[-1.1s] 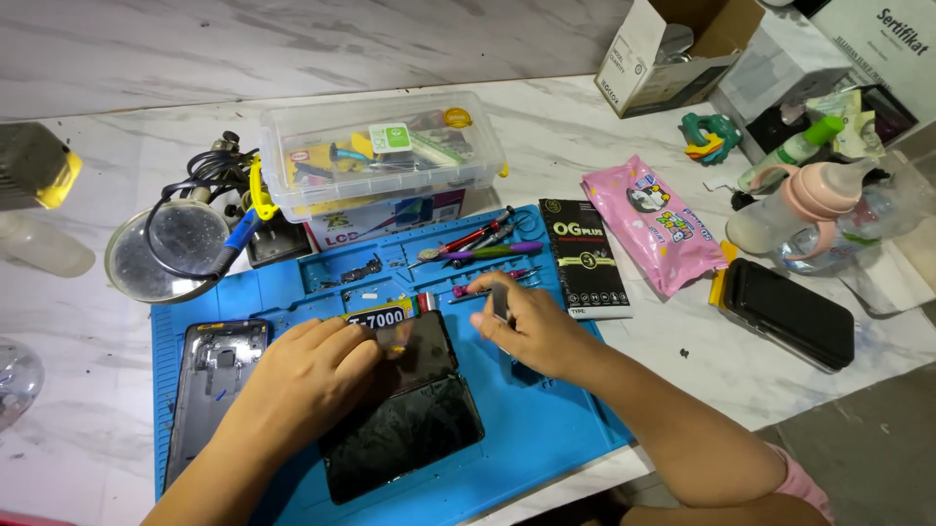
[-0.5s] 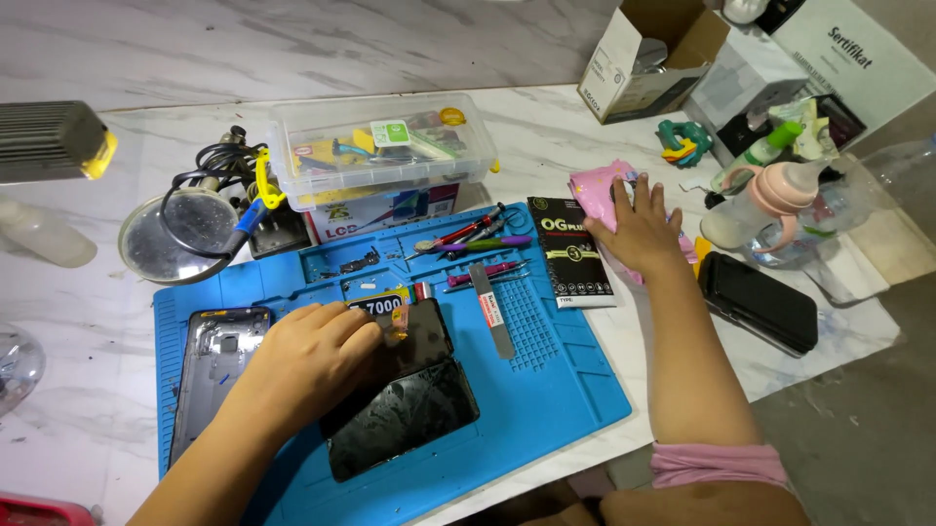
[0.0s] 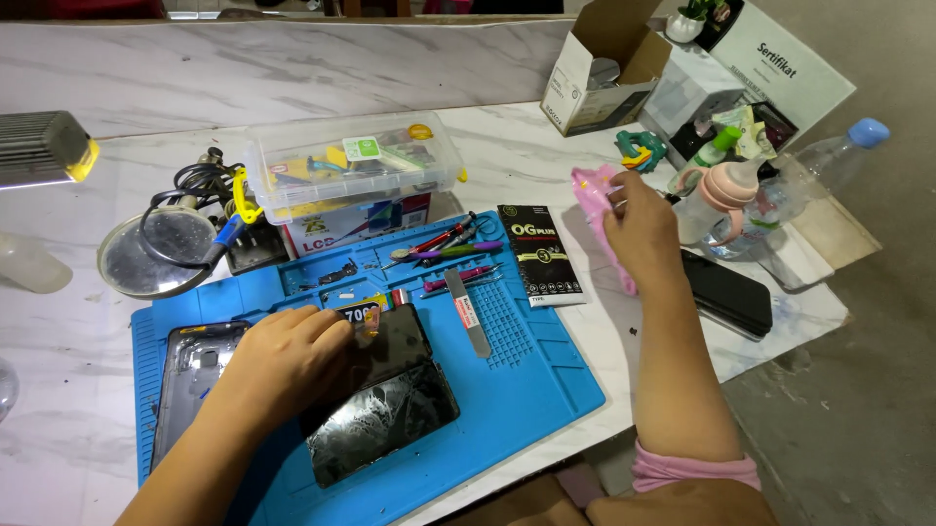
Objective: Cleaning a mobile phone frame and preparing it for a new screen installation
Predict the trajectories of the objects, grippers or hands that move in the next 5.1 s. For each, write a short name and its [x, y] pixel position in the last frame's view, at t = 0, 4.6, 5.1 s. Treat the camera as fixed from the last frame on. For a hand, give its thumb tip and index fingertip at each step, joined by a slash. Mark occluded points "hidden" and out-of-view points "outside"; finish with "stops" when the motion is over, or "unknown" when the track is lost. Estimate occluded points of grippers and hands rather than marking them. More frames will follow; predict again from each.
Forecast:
left hand: [348, 338]/[338, 345] outside outside

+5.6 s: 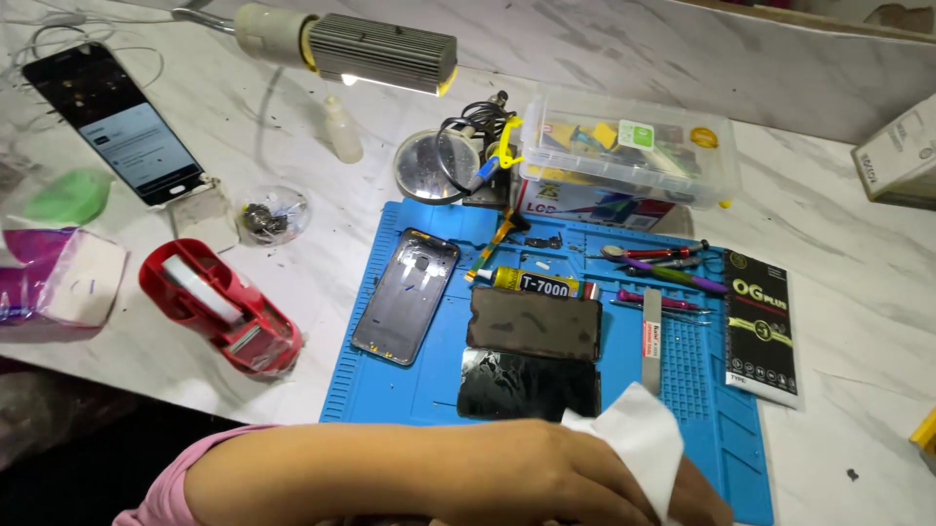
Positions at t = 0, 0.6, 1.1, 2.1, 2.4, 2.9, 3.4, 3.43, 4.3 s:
white tissue: [638, 441] [604, 347] [552, 338] [559, 328] [536, 352] [538, 362] [600, 331] [596, 330] [600, 283]
left hand: outside [514, 352]/[510, 360] [485, 352]/[491, 367] [487, 361]/[485, 375] [487, 358]/[487, 373] [491, 348]/[490, 362] [526, 306]/[537, 258] [529, 310]/[540, 259] [503, 312]/[512, 288]
right hand: [656, 468]/[642, 424] [624, 357]/[615, 331] [555, 335]/[547, 325] [566, 317]/[552, 302] [538, 343]/[525, 325] [541, 353]/[534, 347] [589, 311]/[589, 295] [585, 308]/[588, 296] [602, 294]/[583, 281]

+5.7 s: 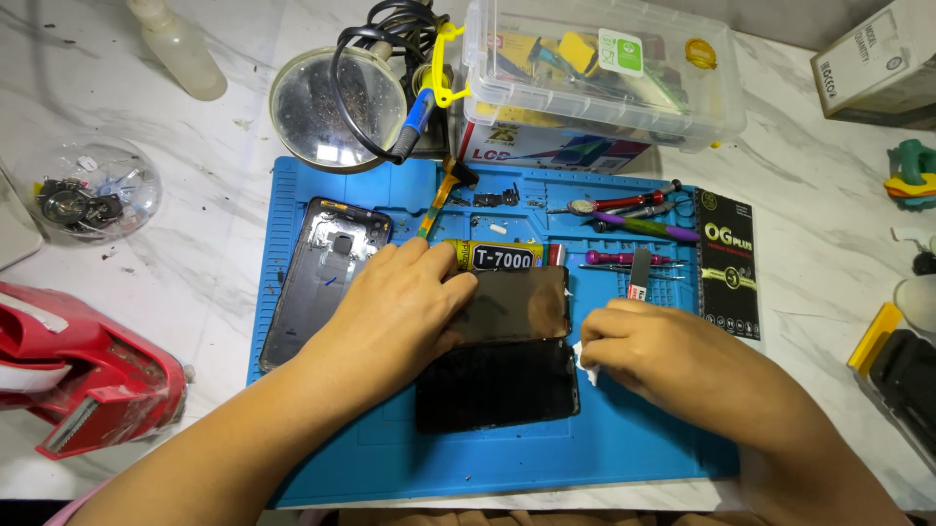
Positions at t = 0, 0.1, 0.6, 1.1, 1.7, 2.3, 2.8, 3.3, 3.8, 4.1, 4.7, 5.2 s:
white tissue: [585, 361] [564, 353] [561, 395] [595, 374] [597, 325] [601, 306] [455, 382] [373, 386] [399, 407] [461, 384] [481, 425] [560, 408]
left hand: [458, 332]/[452, 297] [460, 331]/[452, 297] [460, 330]/[451, 298] [461, 322]/[448, 301] [459, 277]/[437, 275] [455, 280]/[430, 280] [430, 283]/[420, 277] [444, 313]/[432, 276] [424, 280]/[428, 276] [417, 280]/[427, 276] [411, 283]/[424, 278] [417, 287]/[420, 283]
right hand: [592, 368]/[602, 377] [583, 365]/[566, 366] [582, 389]/[575, 396] [602, 389]/[594, 388] [610, 333]/[591, 327] [621, 324]/[600, 311] [501, 396]/[480, 380] [451, 396]/[430, 378] [467, 417]/[452, 405] [516, 401]/[492, 383] [511, 432]/[507, 422] [588, 408]/[571, 405]

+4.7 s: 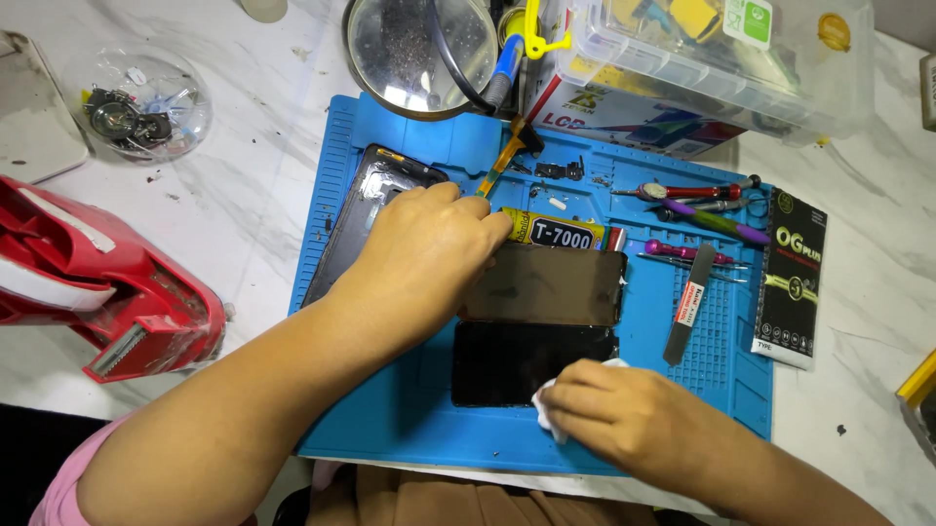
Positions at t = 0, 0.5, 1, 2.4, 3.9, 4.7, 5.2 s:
white tissue: [553, 408] [626, 400] [756, 382] stops
curved metal tweezers: hidden hidden [676, 258] [687, 295] [694, 373] [696, 390] [705, 384]
left hand: [465, 248]/[480, 244] [470, 253]/[475, 249] [513, 252]/[479, 252] [561, 387]/[557, 379] [556, 384]/[572, 366] [549, 385]/[577, 360] [552, 385]/[582, 355]
right hand: [554, 414]/[550, 404] [634, 401]/[617, 395] [701, 282]/[698, 265] [672, 281]/[702, 280] [688, 364]/[704, 371] [682, 377]/[695, 386] [691, 372]/[706, 381]

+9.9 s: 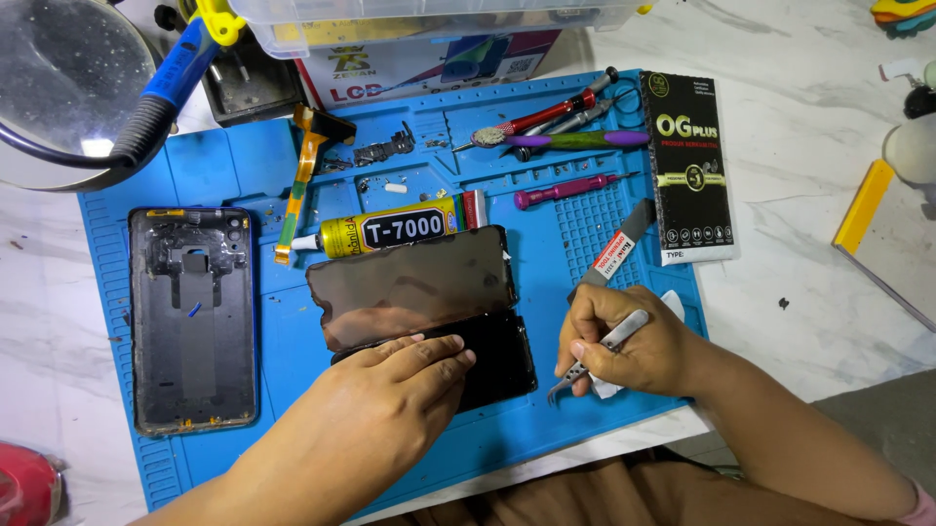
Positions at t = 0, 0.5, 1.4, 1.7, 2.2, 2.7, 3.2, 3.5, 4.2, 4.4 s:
right hand: [569, 345]/[595, 341] [575, 348]/[603, 345] [570, 353]/[595, 347] [574, 350]/[600, 343] [575, 358]/[600, 351] [571, 363]/[591, 357] [573, 357]/[601, 352] [575, 361]/[600, 355] stops

